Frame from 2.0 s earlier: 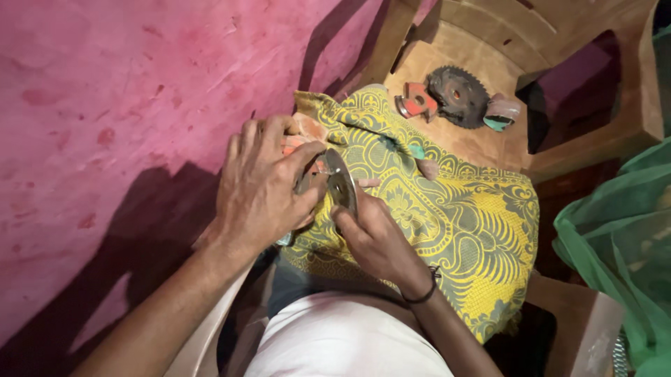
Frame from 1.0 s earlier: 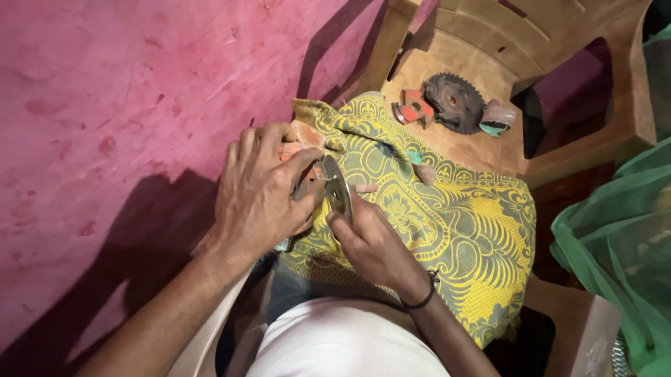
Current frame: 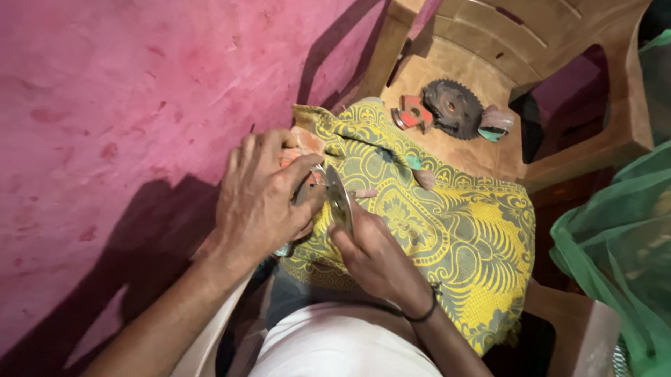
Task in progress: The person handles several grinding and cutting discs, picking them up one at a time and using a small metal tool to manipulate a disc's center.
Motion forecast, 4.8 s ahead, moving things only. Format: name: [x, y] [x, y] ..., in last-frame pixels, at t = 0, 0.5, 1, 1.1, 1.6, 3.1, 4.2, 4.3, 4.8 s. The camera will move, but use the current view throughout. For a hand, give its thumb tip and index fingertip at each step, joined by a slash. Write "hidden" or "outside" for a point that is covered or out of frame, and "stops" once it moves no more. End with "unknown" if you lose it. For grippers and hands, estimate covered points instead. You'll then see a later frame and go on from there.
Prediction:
right hand: [332, 222]/[328, 200] [333, 226]/[333, 218] [334, 224]/[330, 208] [334, 225]/[332, 213] [334, 223]/[329, 208] [331, 224]/[325, 191] [329, 221]/[321, 180] [327, 226]/[319, 186] [330, 220]/[324, 185]

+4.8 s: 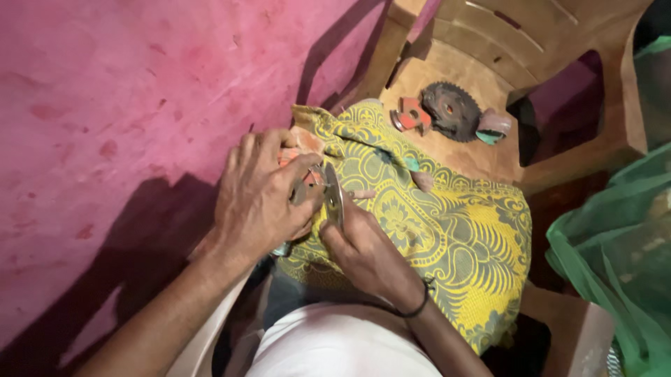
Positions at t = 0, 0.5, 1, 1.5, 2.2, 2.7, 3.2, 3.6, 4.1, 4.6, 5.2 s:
right hand: [331, 224]/[325, 189] [329, 227]/[323, 195] [327, 229]/[322, 214] [330, 229]/[326, 201] [330, 228]/[325, 210] [328, 225]/[323, 205] [330, 227]/[325, 205] [327, 228]/[321, 201] [326, 227]/[322, 215] [327, 232]/[325, 221] [328, 233]/[325, 220]

